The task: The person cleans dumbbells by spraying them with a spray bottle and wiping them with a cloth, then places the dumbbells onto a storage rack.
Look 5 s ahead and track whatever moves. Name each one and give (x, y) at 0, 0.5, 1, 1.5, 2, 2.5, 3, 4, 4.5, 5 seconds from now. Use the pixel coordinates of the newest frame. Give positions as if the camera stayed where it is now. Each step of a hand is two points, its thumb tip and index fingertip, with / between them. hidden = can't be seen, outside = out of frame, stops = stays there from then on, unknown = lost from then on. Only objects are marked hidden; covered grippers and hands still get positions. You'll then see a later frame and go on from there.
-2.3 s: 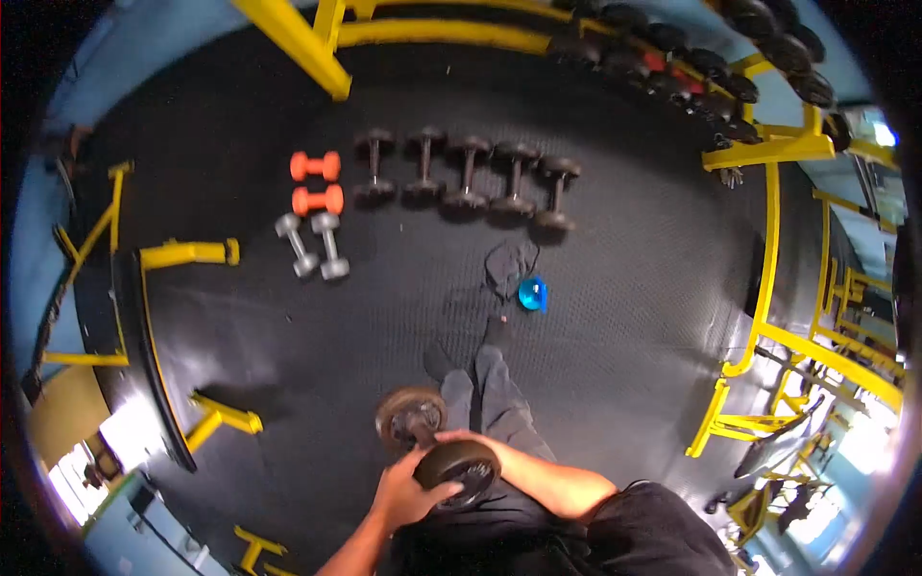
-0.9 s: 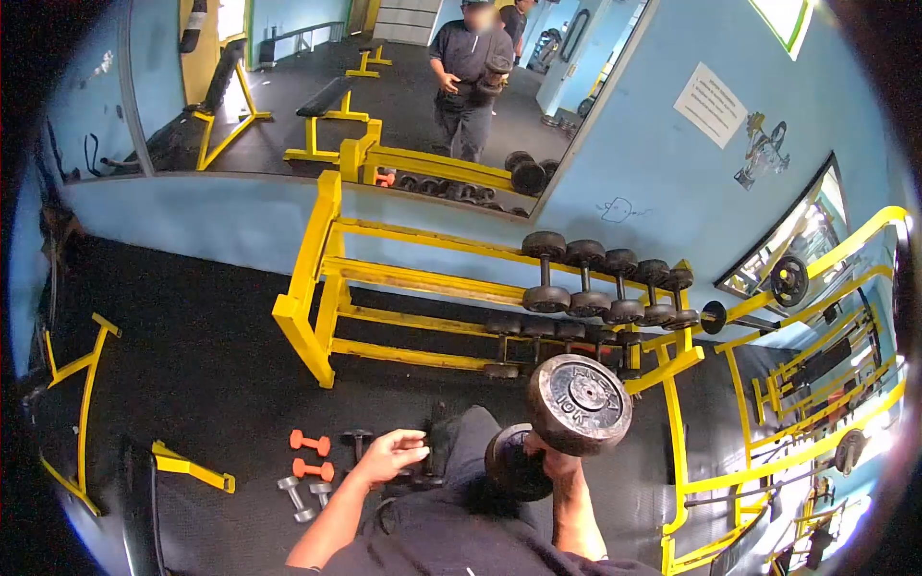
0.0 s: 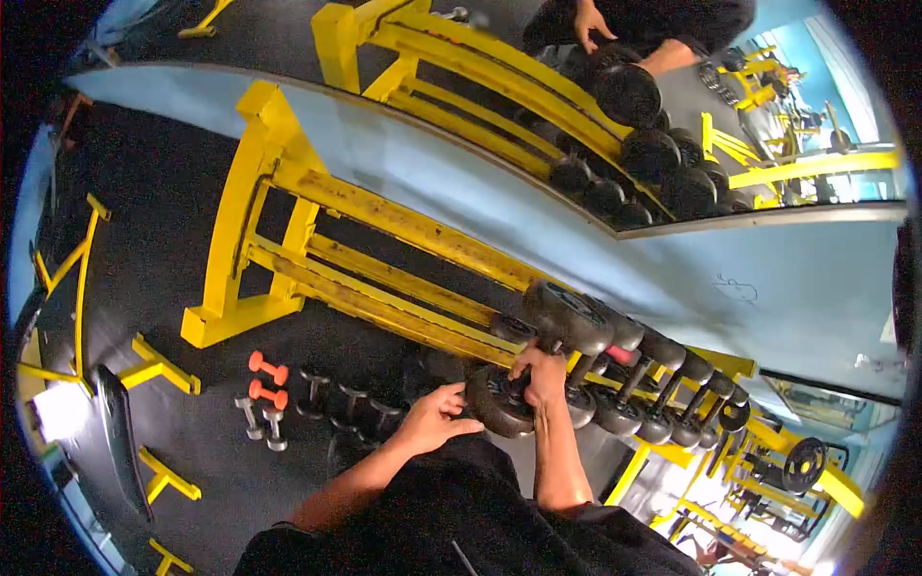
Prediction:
large black dumbbell: (533, 360) (522, 337) stops
black 10K dumbbell: (440, 450) (440, 450) (440, 450) (440, 450) (440, 450) (440, 450) (440, 450) (440, 450) (440, 443) (437, 483)
left hand: (479, 428)/(463, 387) (491, 394)/(476, 370) (469, 412)/(444, 374) (350, 511)/(342, 477) (314, 534)/(309, 509) (342, 560)/(337, 543) (355, 561)/(346, 544) (426, 534)/(413, 525) (425, 508)/(414, 502) (408, 526)/(405, 519)
right hand: (520, 355)/(526, 351) (512, 331)/(517, 328) (557, 369)/(573, 358) (446, 521)/(457, 516) (394, 559)/(406, 557) outside/(372, 575) (365, 568)/(373, 565) (453, 525)/(458, 506) (438, 467)/(439, 456) (440, 487)/(439, 480)

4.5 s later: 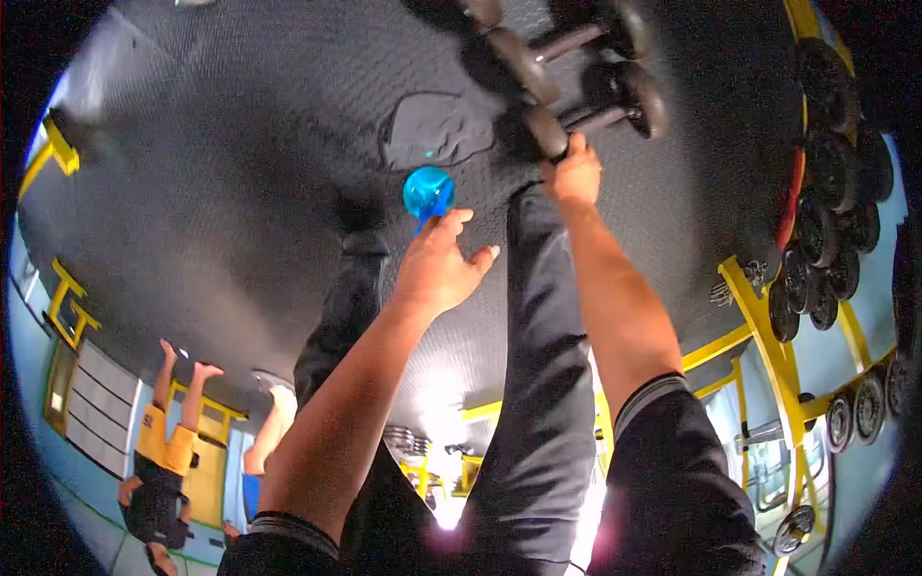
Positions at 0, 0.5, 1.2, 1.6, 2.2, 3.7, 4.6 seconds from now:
black 10K dumbbell: (594, 118) (583, 195) (313, 99) (293, 115) (312, 114) stops
blue spray bottle: (428, 194) (428, 194) (428, 194) (428, 194) (430, 198) (460, 204) (521, 154)
left hand: (489, 252)/(460, 218) (422, 299)/(410, 265) (185, 137)/(236, 121) (251, 139)/(259, 125) (335, 167)/(304, 76) (302, 168)/(294, 121) (420, 152)/(439, 128)
right hand: (546, 167)/(571, 143) (620, 208)/(619, 186) (320, 132)/(330, 115) (366, 178)/(389, 147) (404, 210)/(467, 189) (435, 212)/(453, 167) (468, 230)/(491, 211)

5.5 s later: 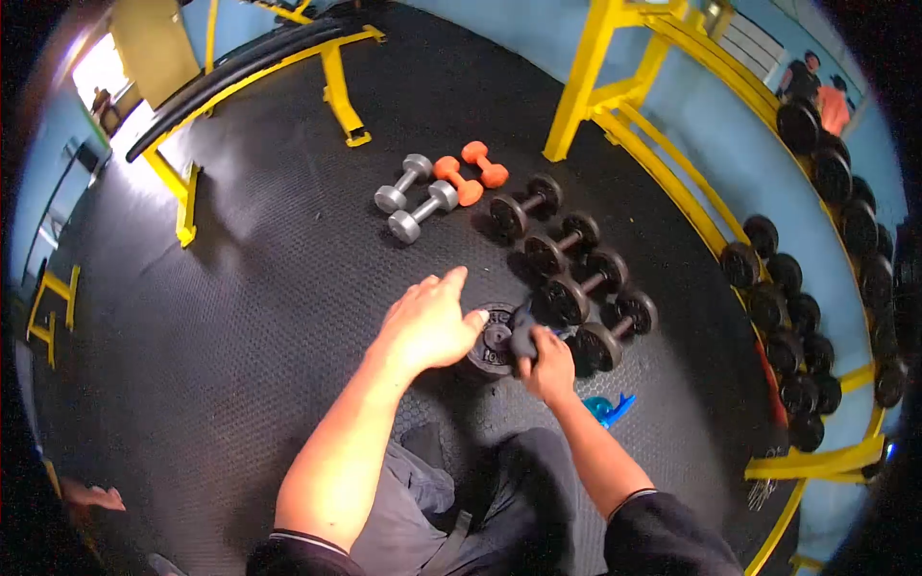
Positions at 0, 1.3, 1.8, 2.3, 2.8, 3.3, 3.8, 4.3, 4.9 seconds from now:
black 10K dumbbell: (493, 341) (493, 341) (493, 341) (497, 344) (477, 388) (482, 390) (479, 389) (481, 388) (482, 381)
dark grey and blue cloth: (524, 331) hidden (528, 380) (529, 427) (481, 385) (461, 384) (492, 372) (485, 374) (500, 395)
left hand: (479, 316)/(453, 270) (459, 282)/(437, 247) (449, 275)/(427, 243) (524, 308)/(498, 302) (464, 373)/(458, 376) (471, 386)/(463, 374) (476, 385)/(469, 377) (477, 384)/(470, 382) (480, 375)/(474, 375)
right hand: (514, 360)/(522, 328) (459, 318)/(464, 315) (525, 412)/(526, 400) (569, 403)/(550, 401) (492, 389)/(466, 400) (468, 378)/(459, 385) (496, 373)/(500, 376) (485, 386)/(490, 377) (477, 421)/(484, 407)

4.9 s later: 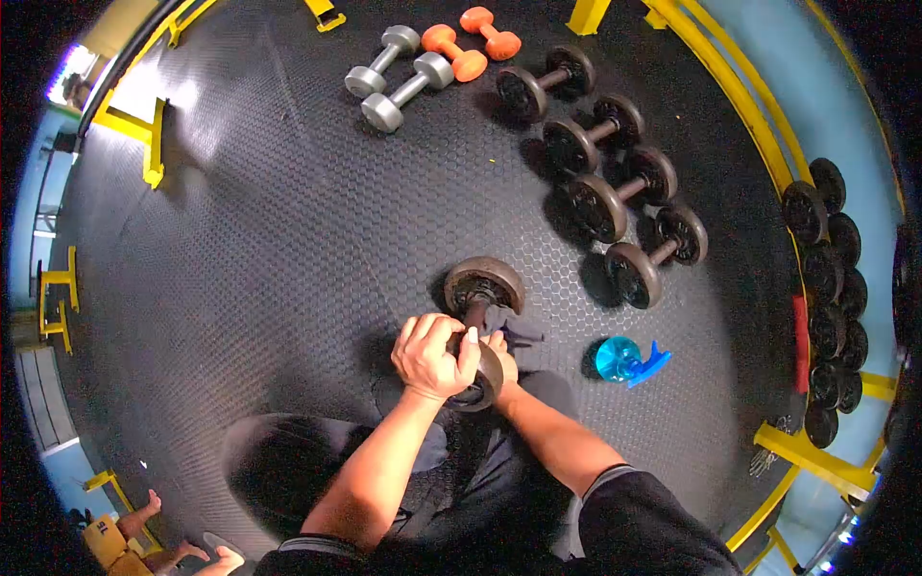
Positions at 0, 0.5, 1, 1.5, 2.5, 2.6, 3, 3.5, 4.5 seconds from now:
black 10K dumbbell: (474, 328) (468, 331) (467, 328) (472, 329) (466, 339) (471, 338) (481, 341) stops
dark grey and blue cloth: (506, 325) (536, 312) (438, 267) (532, 296) (486, 267) (490, 270) (545, 346) (521, 359) (494, 388)
left hand: (467, 331)/(458, 331) (465, 343)/(453, 341) (470, 344)/(457, 341) (469, 341)/(458, 339) (452, 311)/(468, 306) (463, 309)/(472, 299) (465, 315)/(470, 303) (513, 340)/(489, 313) (413, 244)/(374, 205)
right hand: (475, 357)/(485, 340) (532, 339)/(534, 319) (438, 314)/(442, 312) (514, 324)/(523, 315) (460, 341)/(458, 314) (473, 326)/(465, 303) (545, 339)/(555, 316) (497, 377)/(546, 347) (506, 420)/(500, 398)

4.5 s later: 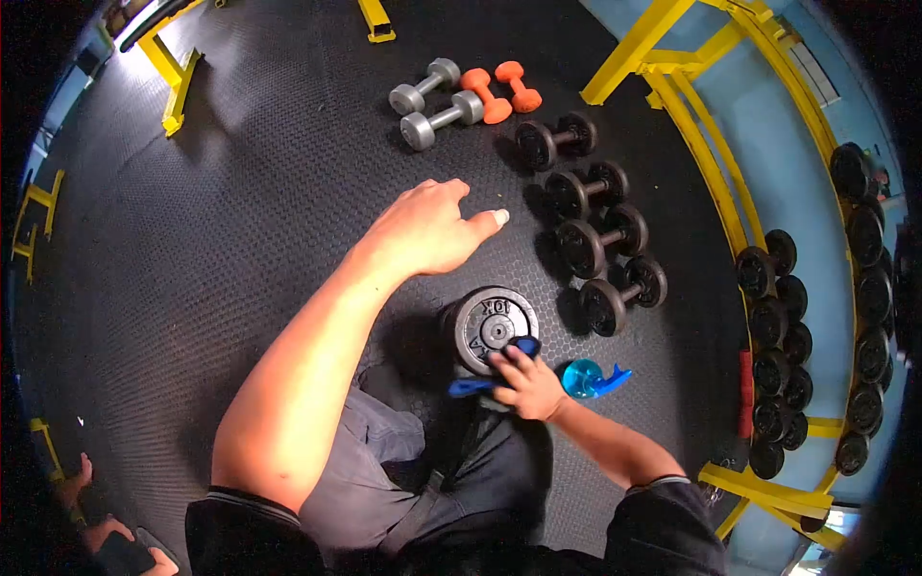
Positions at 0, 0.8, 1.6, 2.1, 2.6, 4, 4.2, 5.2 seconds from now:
black 10K dumbbell: (493, 331) (493, 331) (493, 331) (493, 331) (496, 331) (654, 421) (809, 333) (858, 130)
dark grey and blue cloth: (493, 374) (522, 341) (449, 368) (545, 351) stops
left hand: (498, 220)/(455, 192) (511, 238)/(473, 192) (509, 240)/(473, 188) (511, 253)/(479, 193) (488, 323)/(487, 261) unknown
right hand: (498, 405)/(494, 386) (517, 364)/(524, 326) (451, 398)/(448, 368) (551, 357)/(558, 333) (528, 307)/(531, 316) (620, 318)/(597, 365) (712, 187)/(715, 241) (838, 136)/(842, 141)

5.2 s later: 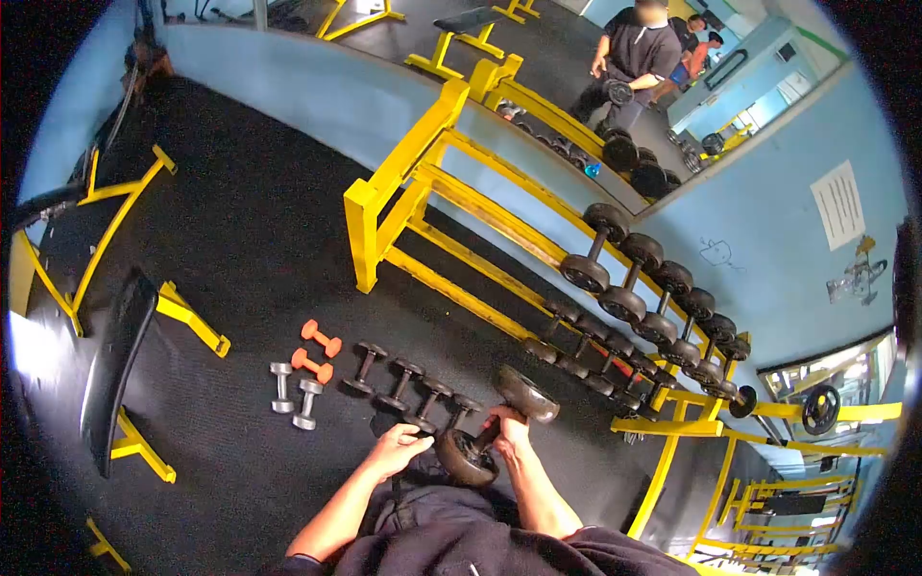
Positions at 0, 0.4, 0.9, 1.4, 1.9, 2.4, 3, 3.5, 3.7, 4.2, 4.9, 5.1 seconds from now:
black 10K dumbbell: (494, 428) (493, 390) (513, 318) (515, 311) (518, 309) (518, 309) (518, 309) (518, 309) (518, 309) hidden hidden hidden
black round-plate dumbbell: (458, 418) (458, 418) (458, 418) (458, 418) (458, 418) (458, 418) (458, 418) (458, 418) (458, 418) (458, 418) (453, 451) (443, 479)
left hand: (431, 441)/(415, 430) (468, 416)/(458, 424) (503, 336)/(493, 340) (507, 322)/(502, 326) (501, 342)/(488, 347) (415, 383)/(402, 379) (438, 465)/(425, 450) (428, 533)/(417, 518) (409, 512)/(400, 495) (443, 462)/(450, 446) (477, 445)/(465, 440) (455, 459)/(439, 459)
right hand: (492, 408)/(495, 411) (488, 376)/(492, 379) (513, 309)/(516, 311) (514, 302)/(518, 304) (529, 330)/(535, 331) (490, 361)/(497, 358) (496, 482)/(502, 478) (452, 556)/(457, 556) (434, 537)/(438, 538) (428, 500)/(432, 498) (439, 499)/(440, 498) (444, 499)/(444, 497)

